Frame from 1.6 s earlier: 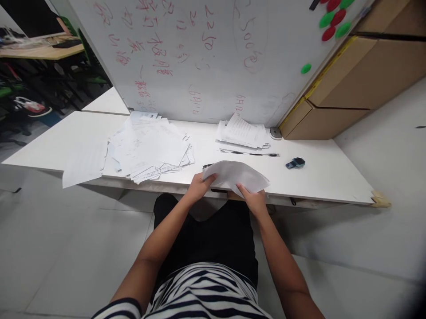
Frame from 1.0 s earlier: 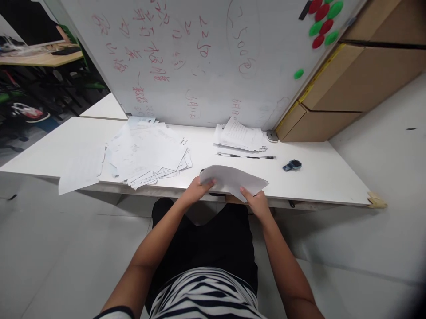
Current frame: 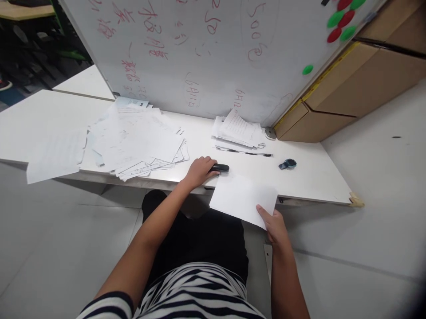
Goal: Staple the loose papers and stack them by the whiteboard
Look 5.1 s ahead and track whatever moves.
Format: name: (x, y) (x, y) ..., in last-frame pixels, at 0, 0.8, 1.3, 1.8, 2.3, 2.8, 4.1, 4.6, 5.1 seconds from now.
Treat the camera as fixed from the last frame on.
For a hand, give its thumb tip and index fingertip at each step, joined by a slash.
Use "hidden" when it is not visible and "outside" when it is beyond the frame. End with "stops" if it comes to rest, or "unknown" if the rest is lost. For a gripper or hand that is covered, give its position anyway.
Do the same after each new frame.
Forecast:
black stapler: (218, 167) (225, 170) (214, 170) (220, 171) (213, 167) (209, 163) stops
set of white papers: (244, 198) (242, 199) (242, 198) (243, 200) (254, 198) (243, 198) (239, 136) (240, 135) (239, 132)
left hand: (219, 173)/(217, 165) (241, 164)/(239, 150) (238, 168)/(237, 150) (223, 143)/(227, 143) (212, 171)/(210, 165) (209, 167)/(206, 160) stops
right hand: (258, 205)/(257, 205) (256, 204)/(254, 205) (254, 202)/(253, 203) (258, 204)/(257, 204) (270, 205)/(269, 204) (259, 205)/(258, 203) (249, 138)/(255, 137) (231, 149)/(232, 135) (235, 143)/(236, 137)

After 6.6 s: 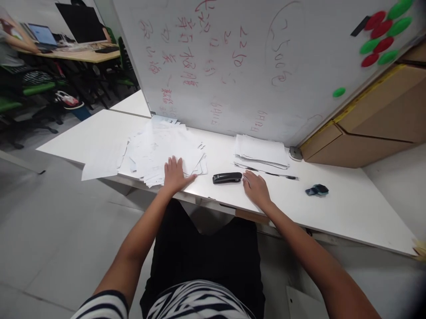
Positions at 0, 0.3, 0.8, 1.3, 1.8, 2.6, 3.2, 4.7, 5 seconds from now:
set of white papers: (176, 152) (183, 155) (178, 152) (169, 140) (177, 154) (176, 148) (177, 150) (173, 155) (167, 150)
left hand: (195, 175)/(183, 158) (189, 171)/(180, 158) (177, 163)/(179, 166) (157, 150)/(158, 143) (174, 168)/(174, 158) (172, 169)/(172, 163) (165, 160)/(163, 162) (164, 168)/(161, 164) (159, 166)/(158, 165)
right hand: (245, 180)/(241, 175) (245, 180)/(242, 175) (245, 180)/(242, 175) (245, 180)/(242, 175) (246, 180)/(242, 175) (246, 180)/(242, 175) (246, 180)/(242, 175) (224, 171)/(219, 165) (224, 174)/(224, 180)

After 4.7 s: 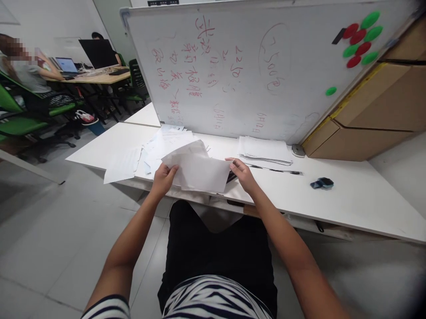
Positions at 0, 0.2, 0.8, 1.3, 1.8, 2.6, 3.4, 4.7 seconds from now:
set of white papers: (184, 154) (179, 151) (164, 192) (188, 194) (202, 199) (234, 212) (227, 208) (244, 179)
printed white paper: (205, 175) (202, 172) (200, 157) (199, 147) (199, 163) stops
left hand: (177, 166)/(174, 164) (173, 165)/(172, 165) (147, 196)/(147, 198) (171, 200)/(171, 201) (186, 201)/(185, 199) (206, 201)/(213, 199) (212, 207)/(218, 199) (229, 181)/(228, 182)
right hand: (231, 165)/(226, 161) (230, 168)/(230, 175) unknown

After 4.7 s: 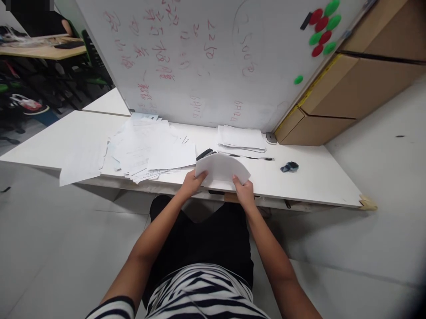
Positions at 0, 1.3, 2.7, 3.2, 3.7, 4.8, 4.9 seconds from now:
black stapler: (205, 155) (218, 168) (217, 170) (218, 172) (212, 169) (215, 171) (216, 171)
set of white papers: (222, 168) (257, 200) (247, 197) (245, 193) (243, 191) (268, 199) (270, 200)
left hand: (208, 171)/(208, 173) (220, 170)/(221, 162) (218, 173)/(218, 166) (224, 169)/(221, 170) (240, 164)/(235, 159) (218, 176)/(218, 164) (217, 175)/(217, 163)
right hand: (236, 175)/(235, 174) (266, 210)/(265, 209) (258, 206)/(259, 208) (256, 201)/(257, 202) (256, 201)/(256, 201) (286, 206)/(283, 205) (277, 208)/(275, 207)

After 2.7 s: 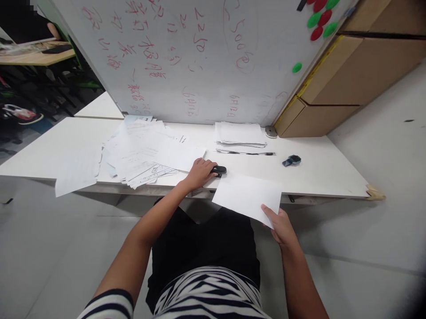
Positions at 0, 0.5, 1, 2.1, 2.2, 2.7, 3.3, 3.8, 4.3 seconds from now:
black stapler: (216, 170) (216, 172) (211, 170) (214, 172) (214, 171) (210, 171) (215, 170) (215, 170) (219, 160)
set of white papers: (248, 197) (245, 192) (243, 190) (270, 198) (272, 199) (246, 194) (242, 134) stops
printed white paper: (180, 156) (180, 156) (180, 156) (180, 156) (180, 156) (180, 156) (180, 156) (180, 156) (185, 165)
left hand: (217, 173)/(216, 166) (222, 170)/(219, 170) (239, 163)/(233, 157) (216, 176)/(215, 164) (216, 175)/(215, 163) (212, 174)/(214, 163) (215, 173)/(213, 164) (214, 172)/(212, 160) (213, 171)/(200, 155)
right hand: (260, 205)/(261, 206) (258, 199)/(259, 200) (257, 200)/(257, 200) (289, 203)/(285, 202) (280, 207)/(277, 205) (264, 198)/(262, 196) (252, 133)/(262, 133) (223, 161)/(220, 155) (222, 164)/(223, 159)

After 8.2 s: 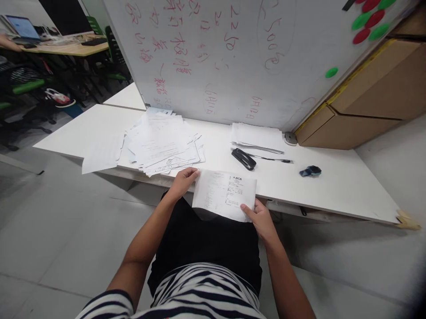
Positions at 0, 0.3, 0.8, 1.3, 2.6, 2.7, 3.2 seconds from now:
printed white paper: (225, 195) (225, 195) (223, 192) (225, 194) (240, 177) (251, 186) (276, 209)
left hand: (200, 172)/(200, 175) (202, 171)/(203, 173) (201, 169)/(201, 172) (202, 169)/(205, 168) (221, 174)/(222, 172) (228, 177)/(229, 176) (249, 164)/(249, 156)
right hand: (242, 205)/(242, 196) (241, 204)/(240, 195) (235, 208)/(235, 201) (251, 200)/(264, 181) (251, 192)/(248, 196) (258, 204)/(256, 211) (290, 230)/(286, 231)

